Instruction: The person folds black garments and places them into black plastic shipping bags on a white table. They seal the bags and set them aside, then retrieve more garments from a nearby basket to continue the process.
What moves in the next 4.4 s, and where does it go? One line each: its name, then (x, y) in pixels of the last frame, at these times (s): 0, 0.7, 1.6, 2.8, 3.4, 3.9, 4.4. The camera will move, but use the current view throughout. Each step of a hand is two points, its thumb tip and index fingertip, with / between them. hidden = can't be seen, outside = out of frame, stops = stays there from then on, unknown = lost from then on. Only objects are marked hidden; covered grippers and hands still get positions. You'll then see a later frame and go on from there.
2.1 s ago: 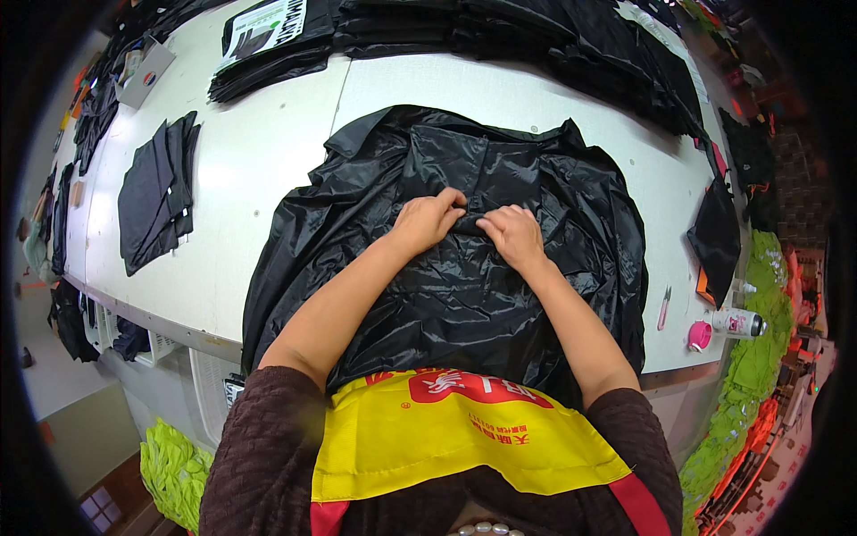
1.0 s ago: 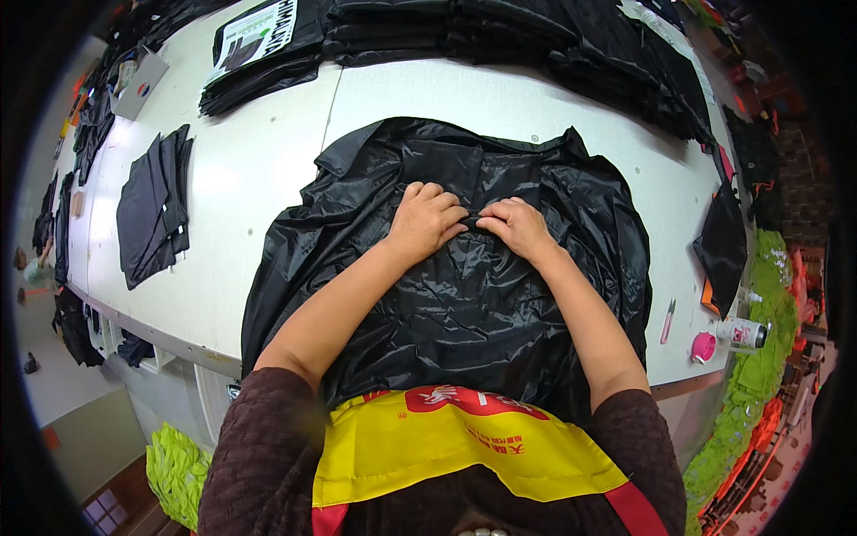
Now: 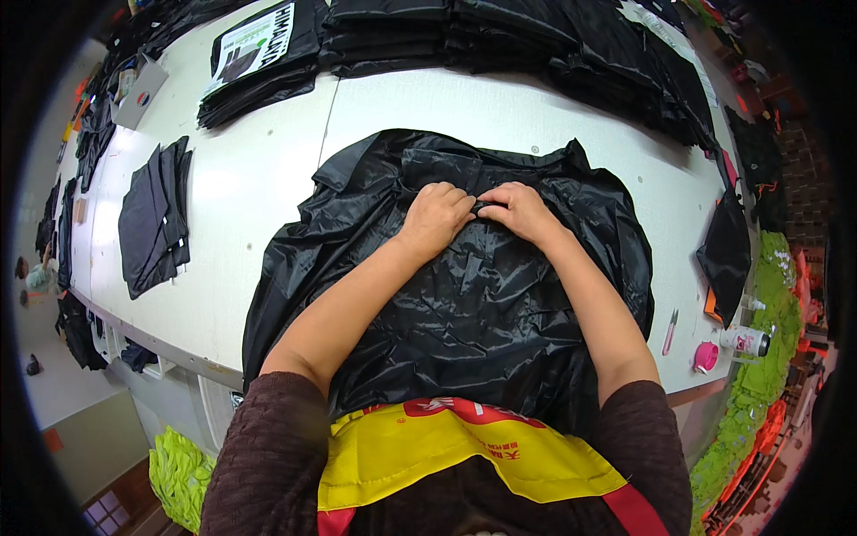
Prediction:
black rain jacket: (455, 281) (454, 275) (445, 262) (472, 259) (473, 250) (479, 249) (482, 252)
left hand: (472, 219)/(472, 202) (466, 187)/(467, 172) (468, 180)/(467, 166) (539, 168)/(532, 155) (517, 147)/(511, 140) (480, 164)/(479, 143) (482, 145)/(472, 129)
right hand: (483, 215)/(484, 196) (481, 189)/(484, 172) (421, 127)/(420, 121) (522, 152)/(524, 150) (530, 133)/(532, 131) (536, 143)/(536, 140) (535, 153)/(537, 148)

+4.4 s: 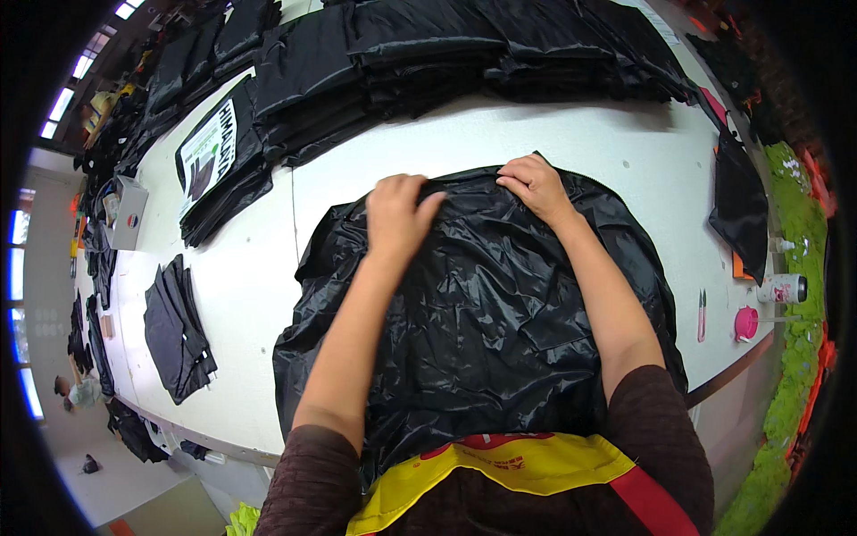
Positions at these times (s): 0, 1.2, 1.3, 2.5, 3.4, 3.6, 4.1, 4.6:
black rain jacket: (475, 306) (458, 310) (459, 309) (465, 327) (418, 375) (398, 390) (408, 404) (414, 412)
pink thread snips: (702, 315) (702, 315) (702, 315) (699, 307) (292, 279) (298, 301) (324, 343) (341, 356)
left hand: (442, 198)/(427, 183) (446, 176)/(441, 177) (412, 187)/(407, 189) (290, 315)/(316, 326) (333, 333)/(344, 340) (299, 342)/(298, 334) (320, 350)/(310, 329) (325, 358)/(327, 350)
right hand: (503, 182)/(504, 174) (527, 170)/(529, 166) (527, 170)/(529, 166) (697, 296)/(700, 300) (324, 260)/(328, 251) (338, 262)/(350, 252) (360, 291)/(369, 281) (375, 301)/(380, 291)

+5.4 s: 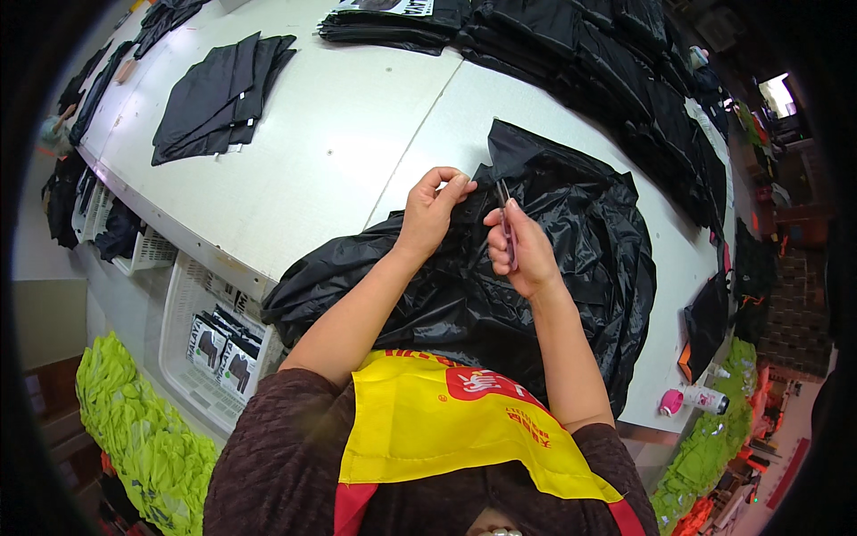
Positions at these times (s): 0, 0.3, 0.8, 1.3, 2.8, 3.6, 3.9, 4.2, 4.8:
black rain jacket: (502, 275) (501, 272) (506, 262) (516, 269) (513, 261) (544, 394) (575, 196) (554, 215) (523, 181)
pink thread snips: (508, 221) (519, 174) (508, 163) (501, 169) hidden hidden (816, 264) hidden hidden
left hand: (460, 178)/(465, 179) (458, 178)/(463, 179) (454, 181)/(453, 174) (417, 148)/(422, 154) (376, 255)/(370, 218) (127, 282)/(153, 249) outside (312, 234)/(311, 232) (353, 212)/(344, 211)
right hand: (509, 201)/(491, 222) (499, 172)/(507, 195) (483, 164)/(493, 189) (480, 167)/(488, 193) (597, 333)/(623, 325) (731, 416)/(717, 405) (807, 263)/(795, 273) (595, 359)/(614, 340) (578, 331)/(577, 320)

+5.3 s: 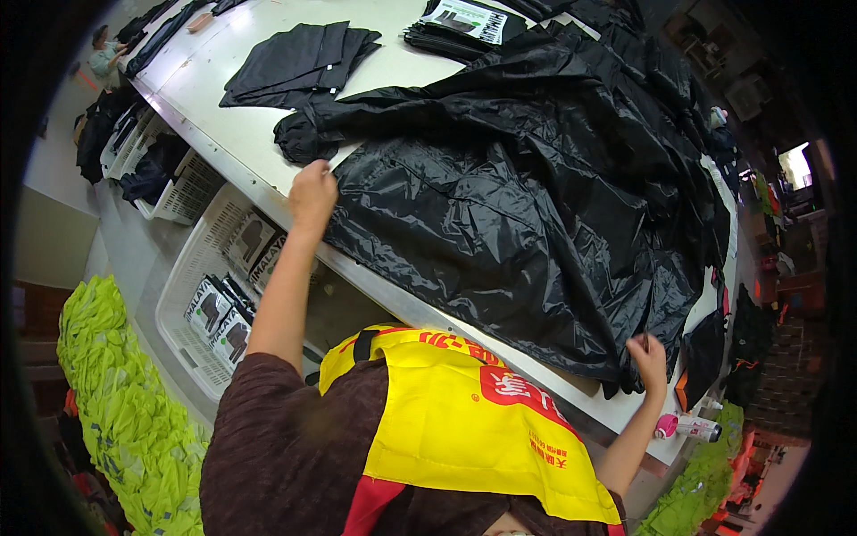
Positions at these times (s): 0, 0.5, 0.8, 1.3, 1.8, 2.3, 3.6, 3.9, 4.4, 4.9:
black rain jacket: (529, 201) (529, 190) (510, 187) (526, 183) (544, 197) (544, 215) (548, 227) (552, 229) (562, 211) (544, 198)
pink thread snips: hidden hidden hidden (524, 224) (573, 235) (579, 270) (564, 333) (584, 328) hidden hidden
left hand: (327, 173)/(329, 168) (403, 179)/(385, 154) (295, 142)/(272, 145) (339, 145)/(332, 149) (435, 237)/(426, 236) (506, 285)/(516, 273) (523, 232)/(526, 234) (538, 231)/(538, 236) (548, 255)/(555, 250) (543, 295)/(540, 265)
right hand: (627, 344)/(630, 347) (506, 242)/(498, 222) (512, 251)/(504, 232) (509, 225)/(508, 211) (545, 238)/(544, 234) (557, 274)/(555, 273) (538, 323)/(545, 312) (554, 316)/(558, 313) (551, 255)/(538, 238) (559, 248)/(566, 238)

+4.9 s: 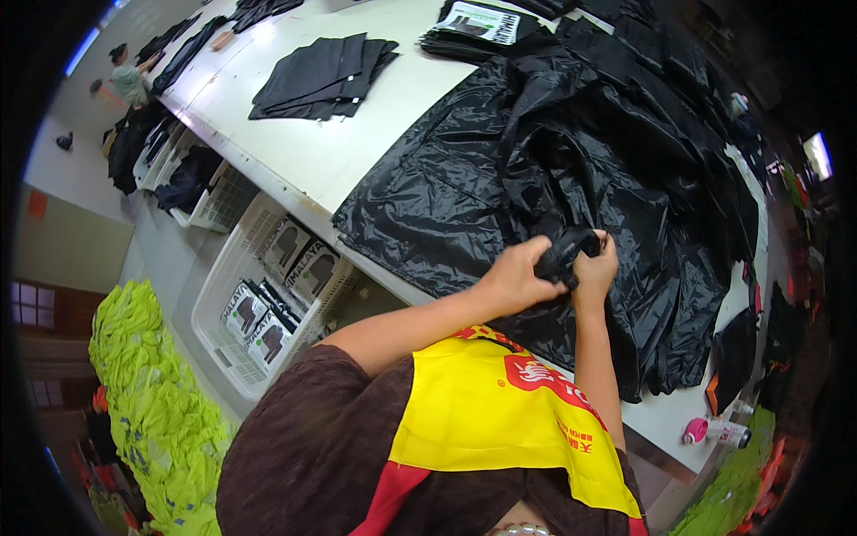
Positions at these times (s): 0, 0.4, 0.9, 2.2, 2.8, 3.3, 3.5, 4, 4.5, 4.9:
black rain jacket: (562, 194) (582, 211) (581, 236) (595, 247) (599, 242) (597, 246) (593, 245) (591, 247) (615, 261) (645, 277)
pink thread snips: hidden hidden hidden hidden (639, 325) (634, 329) (631, 332) (632, 331) (656, 327) (678, 323)
left hand: (561, 291)/(557, 261) (507, 270)/(503, 256) (361, 157)/(366, 151) (576, 252)/(594, 267) (592, 278)/(587, 298) (596, 283)/(579, 306) (593, 290)/(573, 310) (588, 278)/(583, 297) (578, 341)/(578, 326) (577, 291)/(590, 268)
right hand: (578, 244)/(584, 233) (598, 264)/(597, 253) (643, 310)/(649, 309) (624, 295)/(622, 293) (615, 315)/(611, 321) (601, 318)/(614, 303) (600, 316)/(608, 305) (612, 324)/(604, 326) (616, 277)/(628, 273) (606, 304)/(619, 294)

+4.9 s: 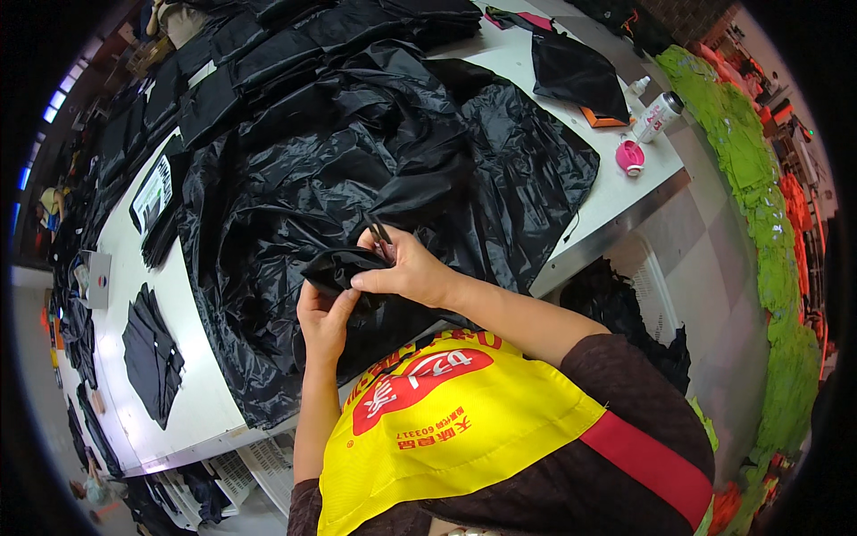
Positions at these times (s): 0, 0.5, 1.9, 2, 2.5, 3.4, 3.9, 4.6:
black rain jacket: (368, 208) (372, 215) (322, 272) (325, 274) (317, 279) (278, 313) (257, 324) (304, 457)
pink thread snips: (380, 237) (424, 195) (474, 232) (483, 222) (440, 239) (589, 156) stops
left hand: (352, 291)/(337, 266) (365, 282)/(359, 273) (359, 291)/(343, 267) (359, 290)/(344, 266) (427, 301)/(422, 286) (253, 472)/(248, 474) (300, 267)/(270, 233) outside
right hand: (356, 287)/(360, 260) (434, 206)/(436, 198) (446, 259)/(445, 253) (454, 236)/(454, 232) (428, 258)/(439, 259) (557, 175)/(568, 152) (343, 318)/(328, 300) (355, 381)/(342, 398)

